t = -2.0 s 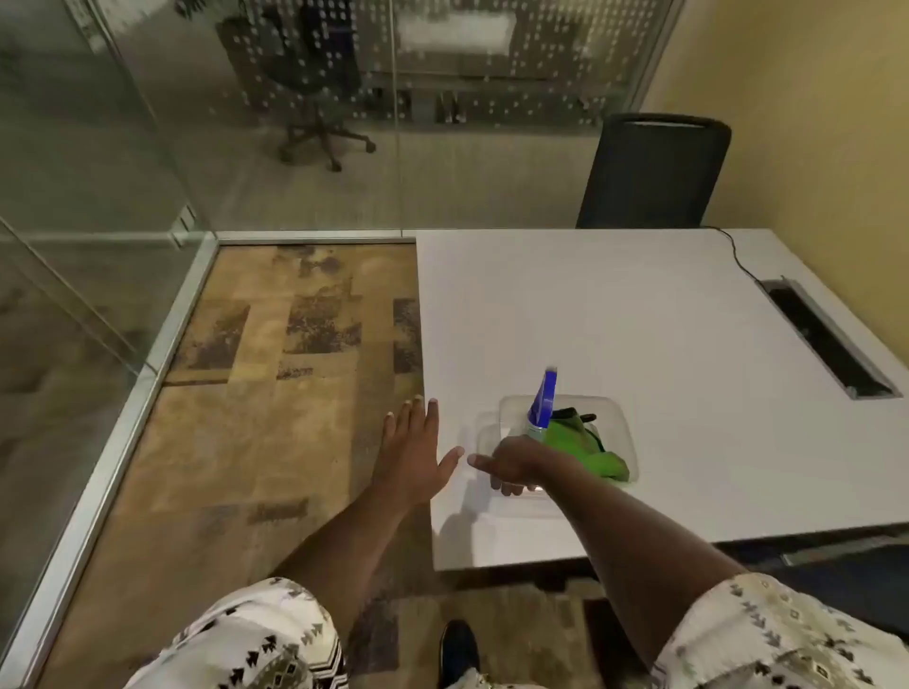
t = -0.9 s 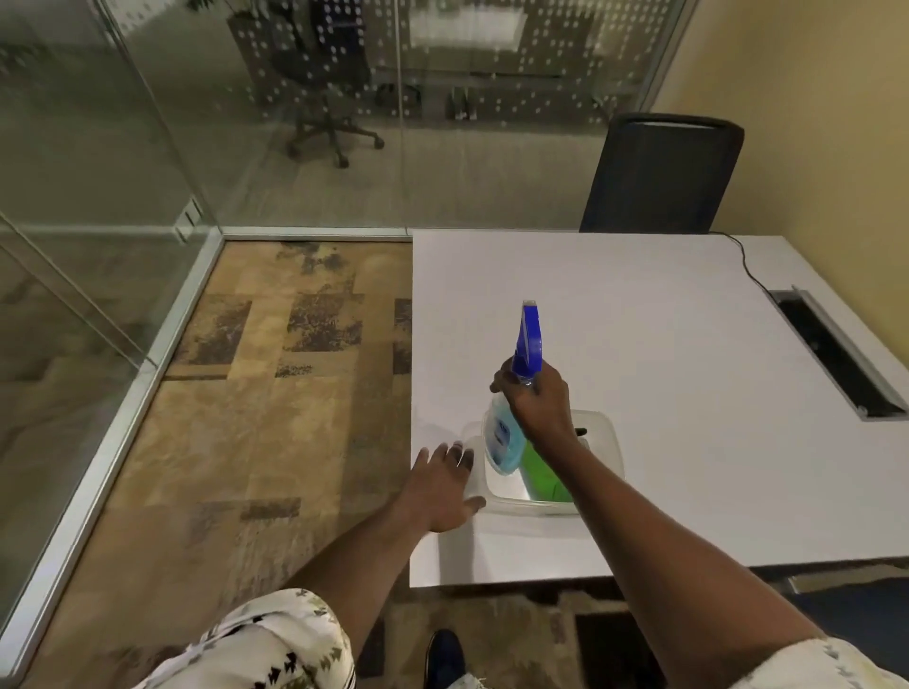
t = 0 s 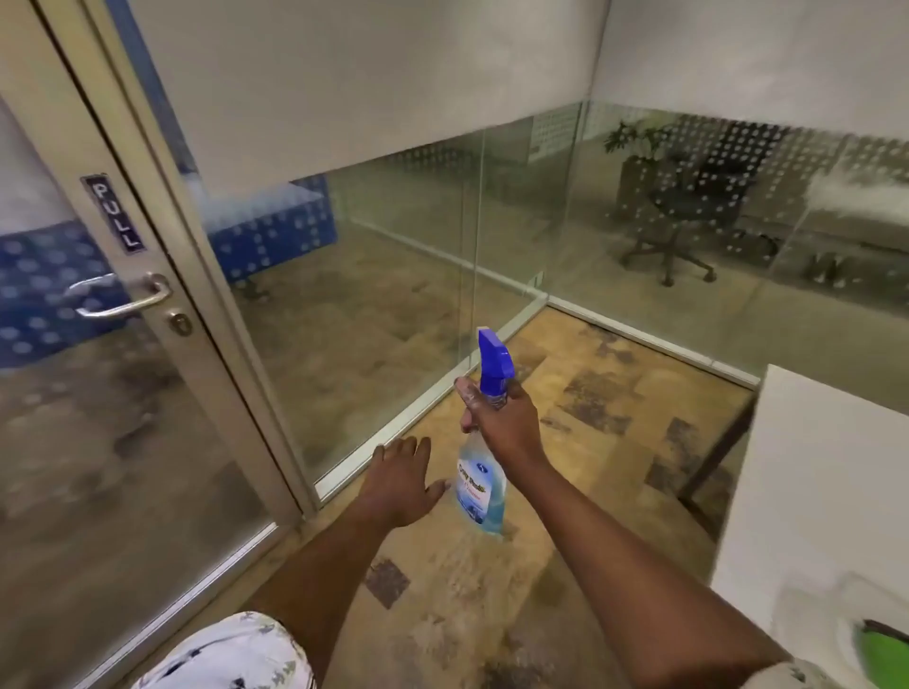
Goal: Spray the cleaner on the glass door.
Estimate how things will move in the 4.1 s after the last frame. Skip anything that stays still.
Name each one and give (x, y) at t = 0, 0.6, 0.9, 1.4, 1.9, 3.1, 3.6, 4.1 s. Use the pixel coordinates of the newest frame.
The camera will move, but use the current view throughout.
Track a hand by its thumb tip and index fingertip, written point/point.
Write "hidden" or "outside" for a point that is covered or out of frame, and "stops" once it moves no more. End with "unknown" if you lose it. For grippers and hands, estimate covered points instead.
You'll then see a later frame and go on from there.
spray bottle of blue cleaner: (484, 455) (126, 436) outside outside outside outside outside outside
left hand: (445, 476)/(425, 435) (85, 402)/(29, 368) outside outside unknown
right hand: (458, 382)/(471, 394) (61, 369)/(92, 352) outside outside unknown

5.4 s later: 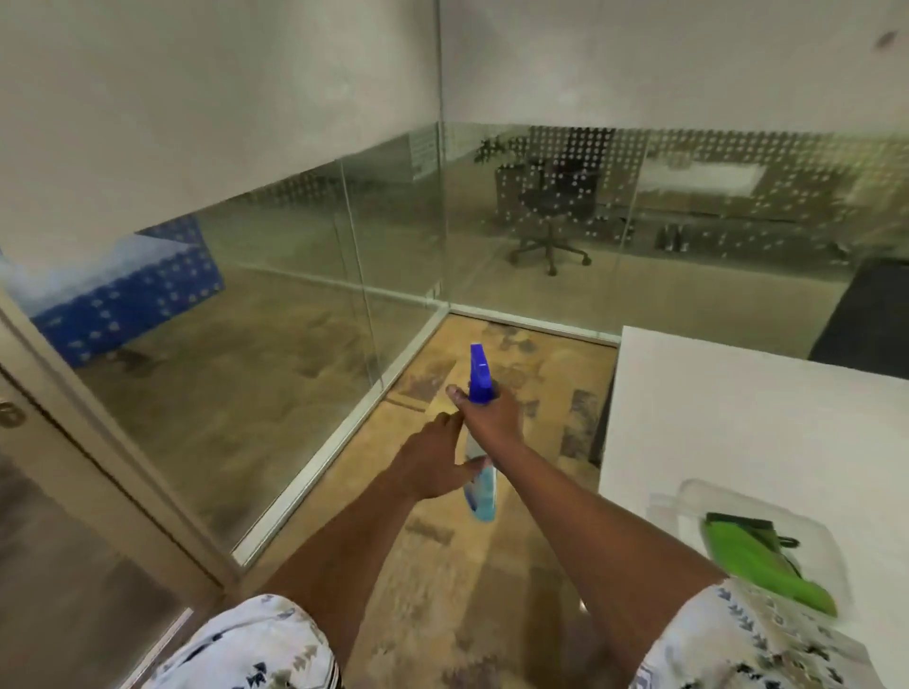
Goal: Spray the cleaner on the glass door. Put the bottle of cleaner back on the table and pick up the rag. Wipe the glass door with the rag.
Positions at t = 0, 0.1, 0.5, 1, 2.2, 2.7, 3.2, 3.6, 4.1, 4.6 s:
spray bottle of blue cleaner: (479, 452) (506, 459) (600, 477) (639, 490) (643, 491) (644, 483) (644, 483) (644, 483) hidden hidden
green rag with black trim: (760, 561) (760, 561) (760, 561) (760, 561) (755, 530) (762, 487) (548, 454) (277, 479) outside outside
left hand: (484, 459)/(469, 411) (524, 465)/(510, 419) (617, 467)/(612, 446) (676, 484)/(651, 454) (669, 518)/(642, 495) (806, 528)/(759, 455) (545, 441)/(548, 418) (242, 437)/(233, 429) outside outside
right hand: (449, 388)/(464, 388) (486, 390)/(503, 403) (598, 411)/(613, 437) (689, 481)/(708, 497) (781, 497)/(789, 503) (758, 418)/(773, 427) (515, 371)/(571, 398) (237, 443)/(294, 441) outside outside

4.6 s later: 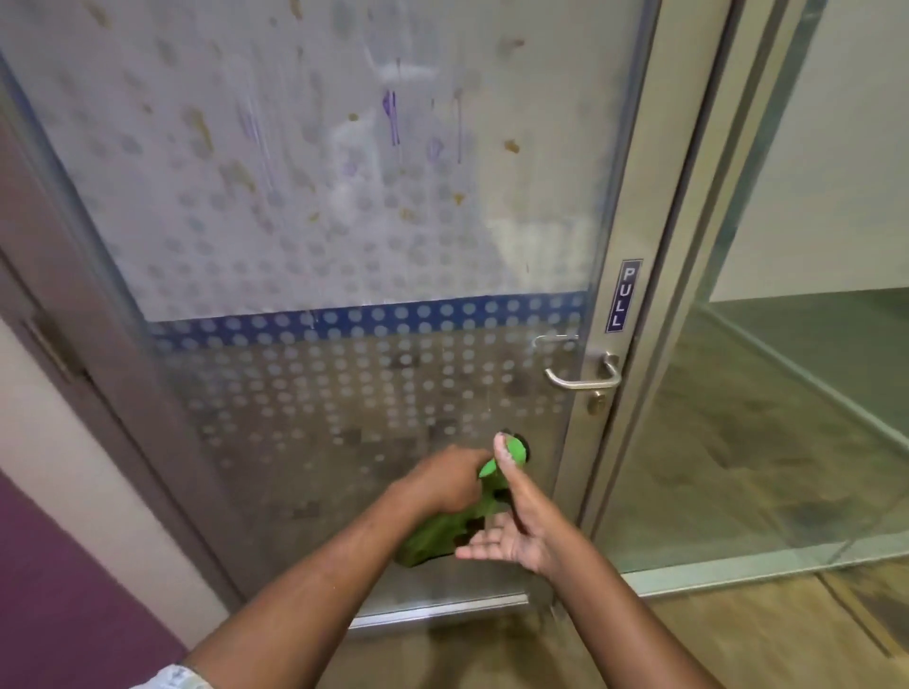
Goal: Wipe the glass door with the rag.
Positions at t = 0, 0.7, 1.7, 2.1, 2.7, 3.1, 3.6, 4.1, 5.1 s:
green rag with black trim: (457, 517) (473, 413) (294, 338) (283, 324) (270, 244) (249, 216) (182, 50) (216, 222) (186, 286)
left hand: (474, 477)/(496, 458) (399, 444)/(396, 430) (226, 344)/(228, 331) (254, 281)/(249, 274) (70, 106)/(28, 50) (68, 75)/(8, 1) (34, 64)/outside (33, 70)/outside outside
right hand: (494, 438)/(467, 483) (493, 377)/(488, 384) (237, 286)/(238, 319) (250, 363)/(271, 283) (222, 257)/(233, 182) (213, 242)/(192, 173) (141, 77)/outside (185, 244)/(145, 171) (163, 315)/(111, 265)

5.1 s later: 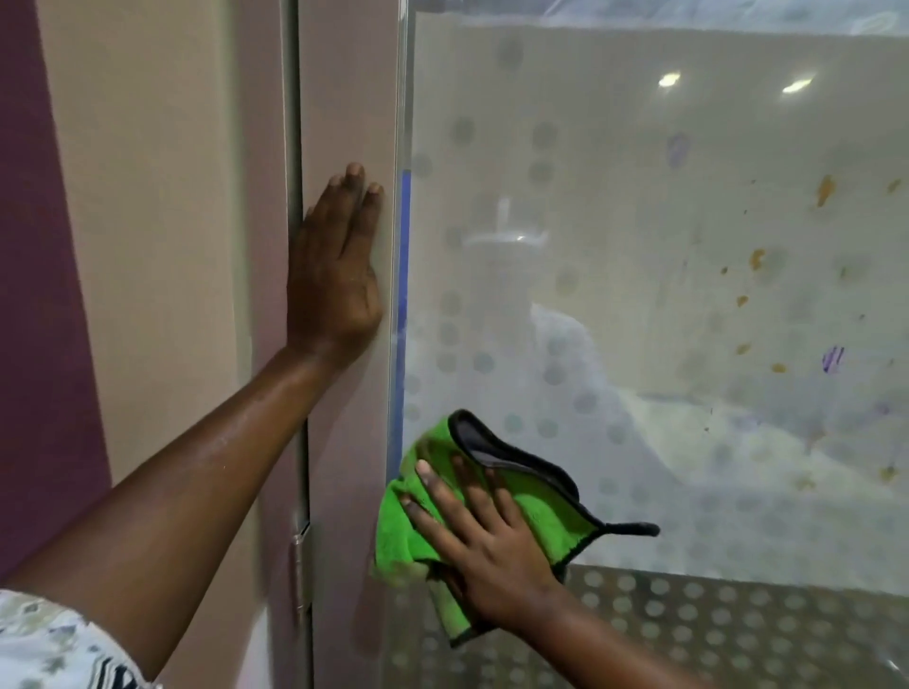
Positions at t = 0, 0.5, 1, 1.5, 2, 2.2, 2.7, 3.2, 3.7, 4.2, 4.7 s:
green rag with black trim: (480, 523) (522, 203) (479, 399) (481, 494) (661, 122) (665, 257) (792, 205) (788, 421) outside outside outside
left hand: (346, 250)/(362, 185) (354, 252)/(364, 185) (348, 258)/(363, 188) (348, 256)/(364, 183) (359, 256)/(364, 191) (368, 256)/(366, 189) (489, 239)/(485, 164) (675, 212)/(679, 142) stops
right hand: (436, 553)/(411, 489) (460, 235)/(442, 167) (431, 441)/(408, 375) (461, 522)/(418, 479) (588, 139)/(597, 55) (597, 279)/(617, 191) (720, 214)/(757, 123) (722, 431)/(746, 345) (879, 162)/(901, 71) (874, 294)/(906, 210) outside

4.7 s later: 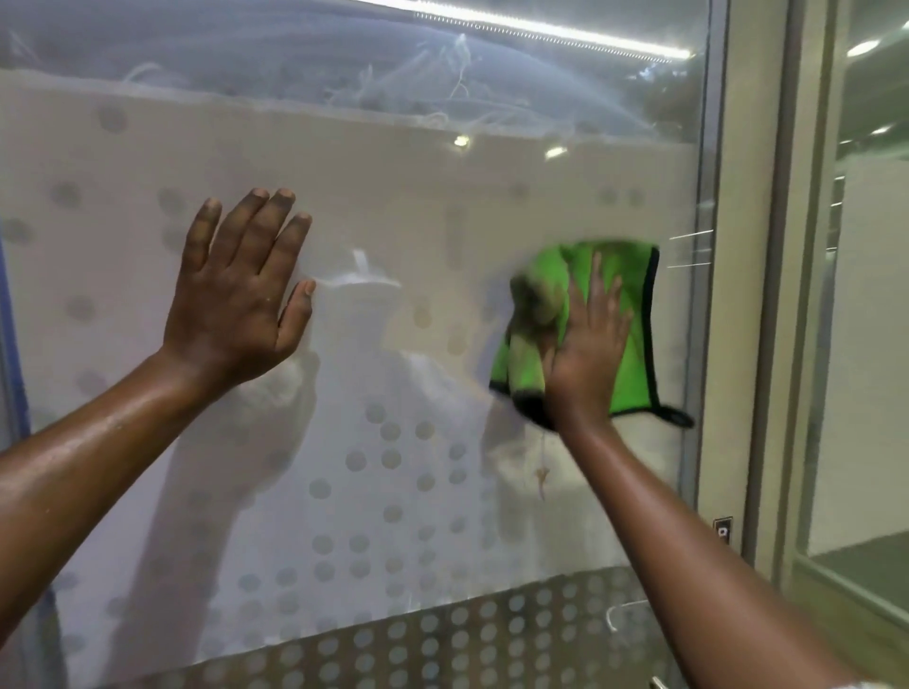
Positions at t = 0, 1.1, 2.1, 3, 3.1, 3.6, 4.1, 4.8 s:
green rag with black trim: (579, 334) (557, 199) (650, 257) (652, 402) (671, 432) (519, 501) (551, 583) (519, 664)
left hand: (303, 274)/(292, 209) (297, 272)/(289, 209) (305, 274)/(291, 210) (333, 416)/(327, 349) stops
right hand: (549, 326)/(571, 270) (513, 209)/(531, 140) (629, 215)/(665, 184) (608, 391)/(640, 349) (633, 416)/(676, 378) (465, 499)/(522, 437) (509, 597)/(521, 534) (504, 611)/(556, 647)

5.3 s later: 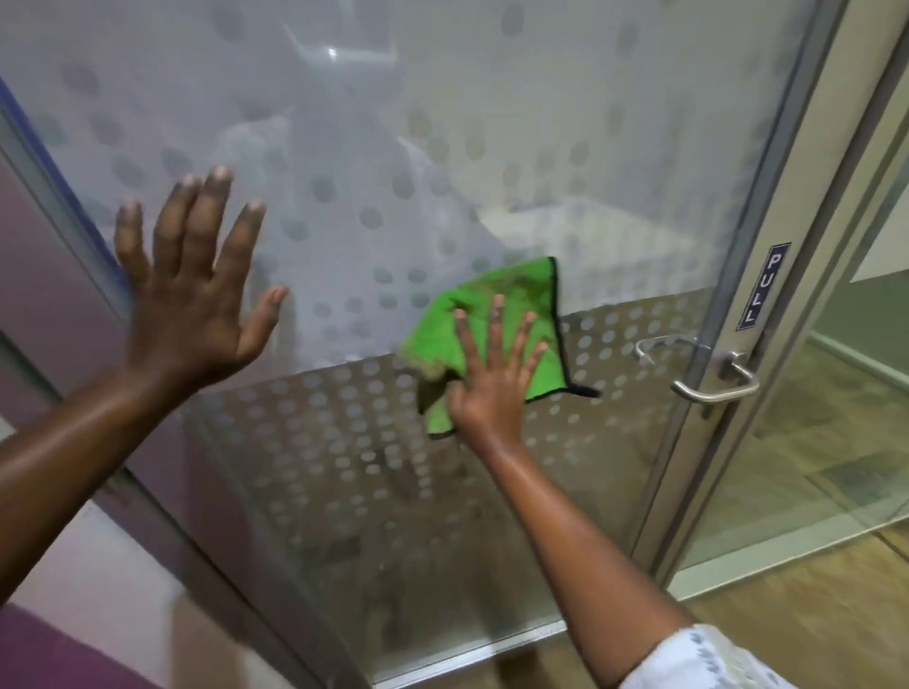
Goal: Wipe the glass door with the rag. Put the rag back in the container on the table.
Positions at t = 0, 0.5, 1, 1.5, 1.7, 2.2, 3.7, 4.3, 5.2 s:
green rag with black trim: (487, 345) (512, 399) (354, 308) (189, 188) (210, 269) (282, 421) (501, 665) (646, 640) outside
left hand: (274, 282)/(241, 196) (195, 332)/(134, 257) (144, 321)/(85, 246) (66, 269)/outside (63, 266)/outside (141, 358)/(71, 297) (513, 596)/(508, 611) (645, 613)/(644, 597) outside
right hand: (457, 387)/(467, 308) (485, 379)/(533, 384) (276, 326)/(336, 251) (132, 270)/(82, 171) (166, 340)/(126, 275) (264, 478)/(218, 439) (504, 589)/(467, 621) (672, 575)/(614, 607) outside

